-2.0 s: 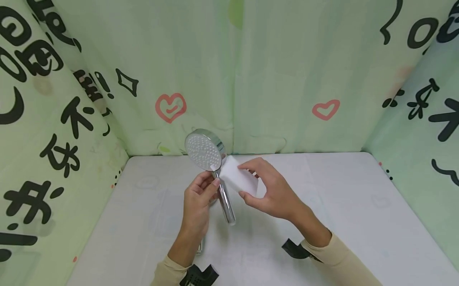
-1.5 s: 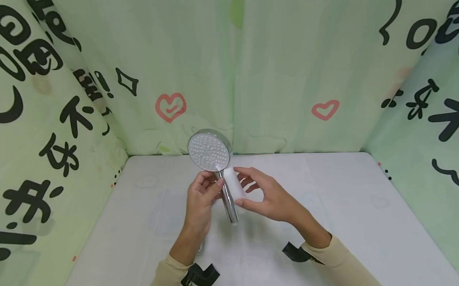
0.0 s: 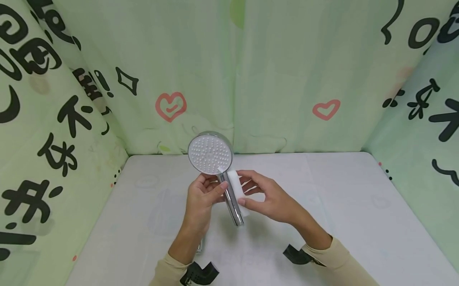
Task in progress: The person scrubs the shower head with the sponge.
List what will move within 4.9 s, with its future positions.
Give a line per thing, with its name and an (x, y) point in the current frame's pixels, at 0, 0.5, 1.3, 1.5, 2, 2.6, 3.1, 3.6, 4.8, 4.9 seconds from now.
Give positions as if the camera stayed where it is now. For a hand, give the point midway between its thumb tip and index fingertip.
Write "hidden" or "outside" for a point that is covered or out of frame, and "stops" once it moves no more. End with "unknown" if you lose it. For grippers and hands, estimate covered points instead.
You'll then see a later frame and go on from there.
chrome shower head: (219, 170) (218, 171) (227, 176) (228, 177) (235, 180) stops
white sponge: (237, 192) (236, 191) (242, 173) (243, 170) (248, 157) (237, 169) (236, 168) (242, 154) (238, 168) (238, 171)
left hand: (231, 177) (231, 176) (237, 179) stops
right hand: (243, 186) (243, 188) (248, 174) (249, 170) (255, 157) (245, 172) (243, 170) (249, 155) (246, 170) (245, 173)

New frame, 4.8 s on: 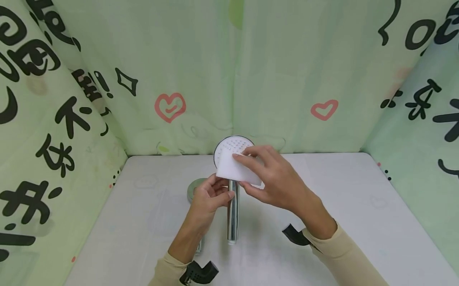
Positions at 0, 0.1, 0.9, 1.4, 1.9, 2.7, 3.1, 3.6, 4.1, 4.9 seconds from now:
white sponge: (237, 168) (237, 171) (240, 160) (246, 145) (243, 155) (239, 164) (245, 153) (244, 152) (241, 162) (240, 165)
right hand: (245, 170) (244, 173) (248, 162) (255, 148) (250, 156) (248, 167) (253, 155) (254, 153) (249, 165) (248, 167)

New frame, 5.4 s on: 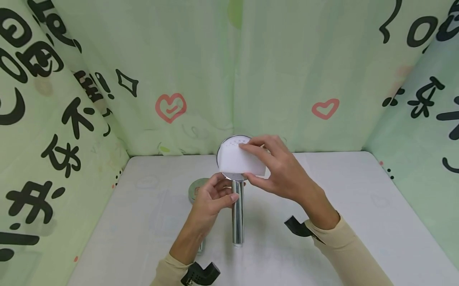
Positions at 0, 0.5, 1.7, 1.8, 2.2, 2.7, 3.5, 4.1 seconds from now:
chrome shower head: (237, 180) (237, 181) (229, 173) (228, 173) (226, 172) (223, 168) (223, 168) (230, 173)
white sponge: (242, 159) (249, 148) (244, 175) (243, 177) (241, 189) (243, 200) (243, 201) (242, 187)
left hand: (242, 184) (242, 184) (231, 172) (231, 171) (230, 172) (226, 168) (226, 168) (233, 171)
right hand: (250, 160) (258, 150) (252, 177) (251, 180) (248, 191) (250, 202) (249, 201) (250, 191)

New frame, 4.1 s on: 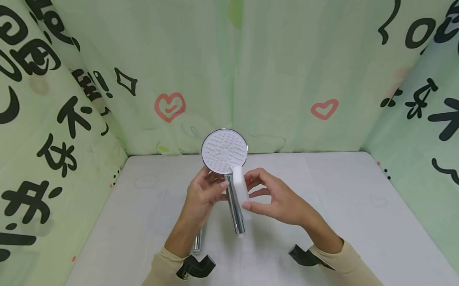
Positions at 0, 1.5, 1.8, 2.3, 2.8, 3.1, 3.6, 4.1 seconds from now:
white sponge: (241, 188) (243, 203) (242, 214) (242, 205) (244, 192) (244, 187) (242, 191) (241, 204)
right hand: (249, 191) (250, 205) (251, 212) (251, 203) (253, 192) (252, 187) (250, 191) (250, 202)

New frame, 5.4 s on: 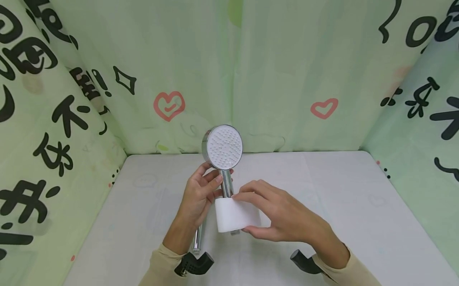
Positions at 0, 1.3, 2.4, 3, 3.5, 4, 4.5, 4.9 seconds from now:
chrome shower head: (225, 169) (223, 170) (227, 174) (228, 171) (228, 169) (226, 166) (223, 163) (217, 159)
white sponge: (237, 214) (239, 212) (240, 197) (242, 188) (243, 196) (243, 200) (243, 205) (241, 210)
left hand: (228, 168) (229, 170) (232, 172) (232, 172) (231, 171) (228, 168) (225, 166) (220, 162)
right hand: (246, 212) (247, 212) (247, 200) (249, 191) (250, 194) (249, 192) (248, 197) (246, 200)

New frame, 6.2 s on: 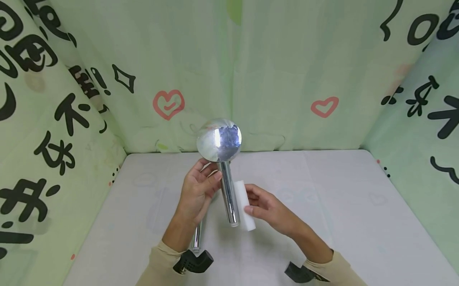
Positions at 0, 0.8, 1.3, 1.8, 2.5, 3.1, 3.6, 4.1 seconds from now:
chrome shower head: (223, 163) (219, 162) (217, 159) (216, 158) (215, 159) (216, 164) (222, 174) (229, 187)
white sponge: (245, 206) (238, 204) (241, 213) (244, 219) (252, 232) (261, 236) (268, 227) (279, 218)
left hand: (226, 165) (223, 164) (219, 162) (219, 161) (218, 161) (219, 164) (226, 174) (234, 187)
right hand: (247, 196) (244, 197) (245, 205) (246, 209) (250, 222) (262, 230) (270, 219) (281, 210)

